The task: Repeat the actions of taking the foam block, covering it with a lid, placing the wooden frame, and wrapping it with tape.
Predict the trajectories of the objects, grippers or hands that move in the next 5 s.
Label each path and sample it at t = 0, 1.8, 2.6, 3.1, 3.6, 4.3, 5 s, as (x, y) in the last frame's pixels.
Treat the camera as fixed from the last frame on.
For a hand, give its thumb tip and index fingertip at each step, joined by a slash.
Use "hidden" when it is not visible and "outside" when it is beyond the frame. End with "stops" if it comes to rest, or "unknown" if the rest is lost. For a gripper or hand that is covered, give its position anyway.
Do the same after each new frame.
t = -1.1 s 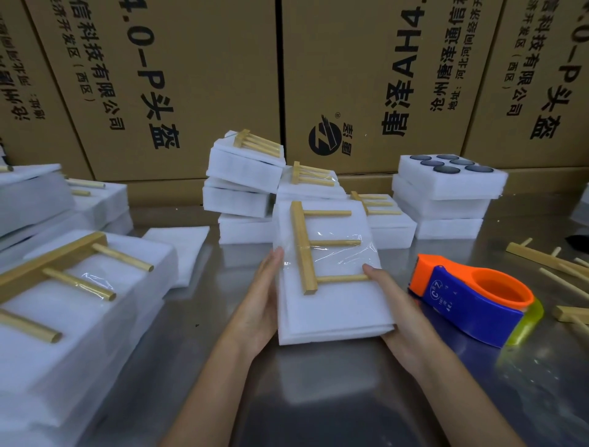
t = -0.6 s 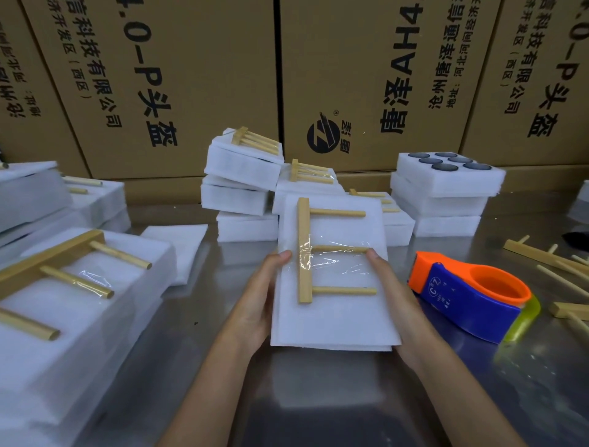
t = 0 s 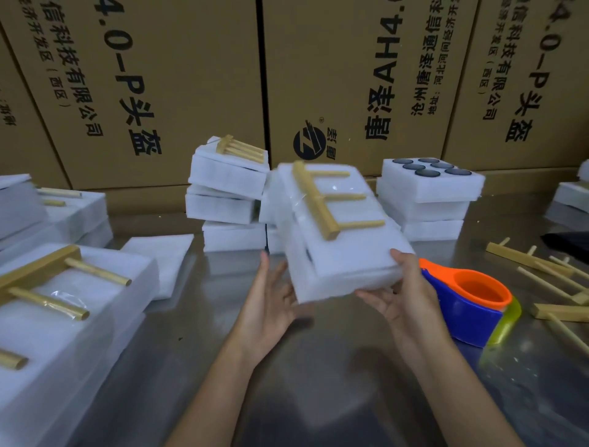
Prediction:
taped foam package with wooden frame: (336, 230) (365, 198) stops
white foam block holding six cups: (431, 180) (395, 137) (273, 324) (273, 324) (273, 324) (300, 355) (340, 373)
white foam lid sheet: (161, 258) (161, 258) (161, 258) (153, 224) (144, 181) (295, 299) (328, 313)
left hand: (270, 252)/(294, 257) (274, 272)/(292, 272) unknown
right hand: (386, 252)/(380, 250) (404, 191)/(400, 154) (218, 265)/(217, 267) unknown

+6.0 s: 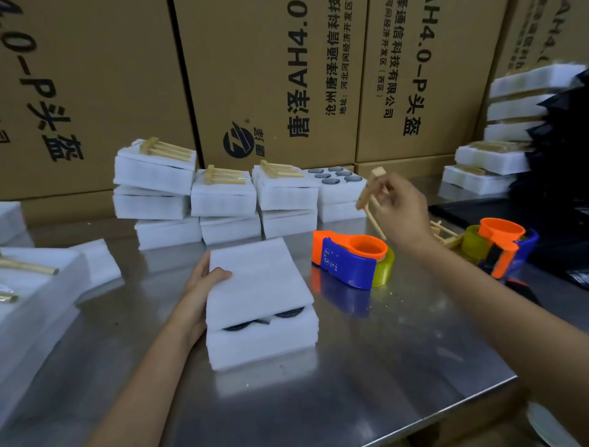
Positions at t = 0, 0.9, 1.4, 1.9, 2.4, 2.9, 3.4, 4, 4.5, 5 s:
three-peg wooden frame: (375, 198) (224, 205) (237, 273) (238, 272) (244, 266) (279, 247) stops
orange and blue tape dispenser: (352, 258) (352, 258) (352, 258) (337, 257) (343, 249) (338, 241) (347, 241) (358, 236) (349, 241) (354, 236)
left hand: (231, 272)/(232, 251) (188, 242)/(220, 246) (231, 262)/(235, 243) (234, 264)/(238, 252) (233, 260)/(240, 250) (302, 215)/(298, 207) (315, 201)/(324, 204) (326, 215)/(328, 208) (314, 219)/(319, 221) (309, 213)/(320, 216)
right hand: (385, 199)/(372, 197) (250, 219)/(238, 211) (304, 238)/(301, 231) (349, 233)/(349, 252) (369, 226)/(362, 246) (359, 210)/(356, 233) (369, 219)/(368, 238) (379, 211)/(375, 221) (371, 212)/(365, 224) (376, 214)/(378, 234)

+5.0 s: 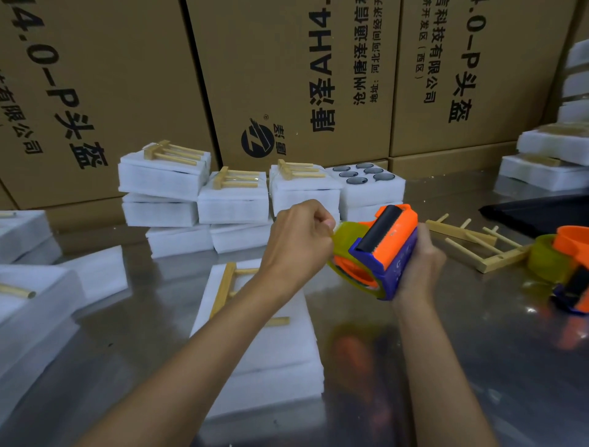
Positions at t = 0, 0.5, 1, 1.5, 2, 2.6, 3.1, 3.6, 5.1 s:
orange and blue tape dispenser: (379, 252) (359, 264) (362, 261) (352, 259) (355, 262) (362, 283) (360, 285) (363, 281) (429, 284)
left hand: (319, 225)/(332, 229) (317, 222)/(321, 223) (321, 219)/(327, 218) (296, 221)/(306, 225) (154, 196)/(158, 199) (165, 313)/(163, 314) (196, 316)/(188, 282) (292, 273)/(290, 254) (345, 271)/(348, 293)
right hand: (407, 226)/(409, 253) (385, 238)/(391, 264) (391, 239)/(392, 264) (380, 237)/(388, 259) (379, 231)/(386, 257) (337, 233)/(355, 246) (323, 229)/(359, 254) (342, 229)/(358, 240) (384, 233)/(412, 254)

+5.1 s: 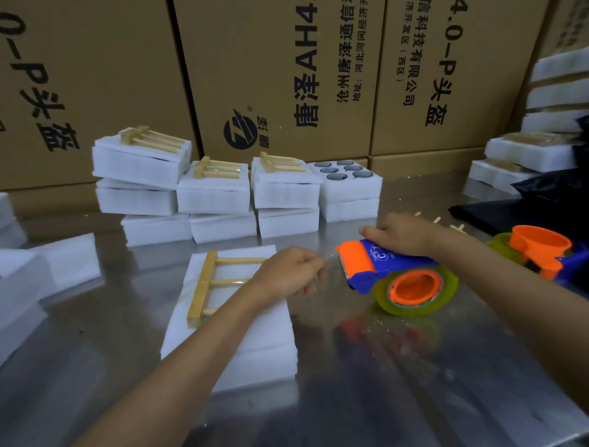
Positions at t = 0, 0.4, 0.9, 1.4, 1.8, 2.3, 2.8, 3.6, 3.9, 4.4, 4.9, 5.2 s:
white foam block holding six cups: (248, 346) (248, 346) (248, 346) (248, 346) (248, 346) (248, 346) (248, 346) (189, 282) (190, 282) (183, 266) (208, 140) (221, 158)
white foam lid sheet: (230, 297) (230, 297) (230, 297) (230, 297) (230, 297) (230, 297) (230, 297) (186, 265) (186, 265) (187, 248) (205, 115) (217, 138)
three-peg wooden frame: (221, 285) (221, 285) (221, 285) (221, 285) (221, 285) (221, 285) (221, 285) (177, 253) (177, 254) (185, 229) (207, 104) (220, 133)
orange and blue tape dispenser: (398, 275) (386, 279) (379, 282) (377, 261) (393, 266) stops
left hand: (321, 261)/(323, 282) (324, 265)/(327, 278) (315, 269)/(317, 280) (325, 255)/(329, 264) (326, 255)/(338, 264) (316, 277)/(319, 258) (165, 250)/(169, 242) (133, 252)/(163, 249) (139, 254)/(178, 257) (129, 262)/(165, 261) (180, 264)/(184, 270) (184, 263)/(186, 268)
right hand: (359, 226)/(384, 247) (352, 235)/(372, 247) (351, 238)/(363, 246) (384, 235)/(394, 243) (339, 256)/(346, 244) (322, 304)/(316, 292) (293, 315)/(283, 302) (226, 263)/(216, 258) (226, 264)/(214, 271) (215, 267)/(218, 259) (226, 123)/(233, 134) (238, 130)/(255, 153)

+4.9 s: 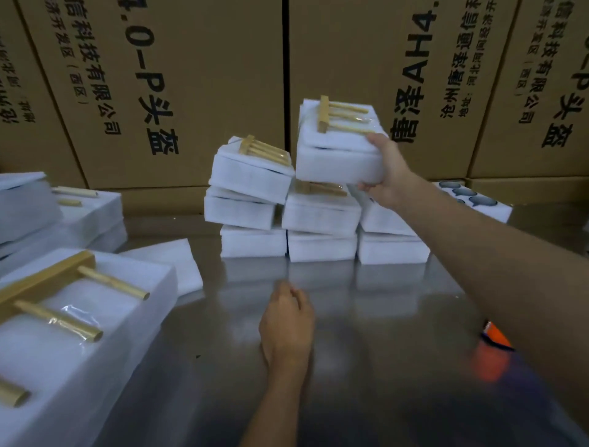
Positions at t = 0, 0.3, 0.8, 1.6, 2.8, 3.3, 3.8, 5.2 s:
white foam block holding six cups: (339, 155) (336, 174) (337, 182) stops
white foam lid sheet: (341, 127) (335, 152) (341, 160) stops
three-peg wooden frame: (341, 116) (336, 147) (340, 152) stops
orange and blue tape dispenser: (499, 336) (499, 336) (499, 336) (499, 336) (499, 336) (499, 336) (499, 336) (555, 334)
white foam block holding six cups: (474, 203) (474, 203) (458, 205) (472, 207) (353, 347) (353, 347) (353, 347) (371, 387)
white foam lid sheet: (173, 264) (173, 264) (173, 264) (173, 264) (173, 264) (163, 251) (208, 184) (364, 342)
left hand: (292, 287)/(293, 295) (294, 286)/(295, 292) (309, 296)/(309, 302) (308, 297)/(309, 299) (283, 282)/(290, 275) unknown
right hand: (362, 137)/(360, 150) (361, 145)/(370, 170) (474, 223)/(461, 205) (474, 225)/(471, 206) (266, 280)/(261, 280) (182, 277)/(195, 266) (267, 232)/(282, 228) outside/(583, 338)

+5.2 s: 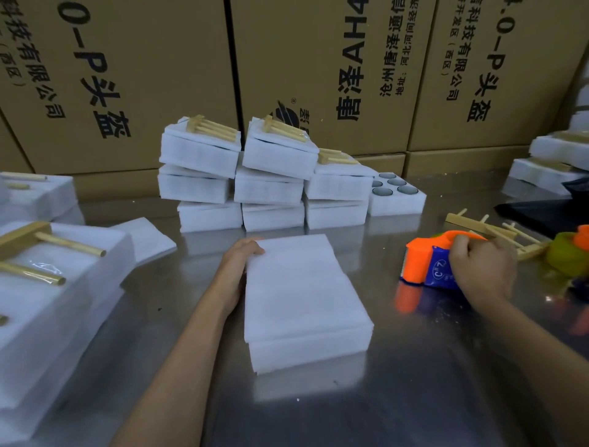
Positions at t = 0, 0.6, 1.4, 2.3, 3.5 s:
orange and blue tape dispenser: (442, 263) (442, 282) (459, 280) (459, 280) (466, 259)
white foam block holding six cups: (306, 318) (318, 329) (312, 330) (322, 329) (345, 351)
white foam lid sheet: (302, 286) (315, 296) (306, 298) (316, 294) (338, 311)
three-peg wooden frame: (523, 243) (523, 243) (492, 219) (310, 285) (338, 301)
left hand: (265, 252)/(268, 244) (273, 251)/(280, 251) (270, 249)/(285, 257) (272, 262)/(266, 249) (395, 241)/(422, 237)
right hand: (468, 237)/(465, 265) (464, 255)/(463, 284) (481, 231)/(482, 222) (337, 264)/(326, 253) (482, 177)/(478, 228)

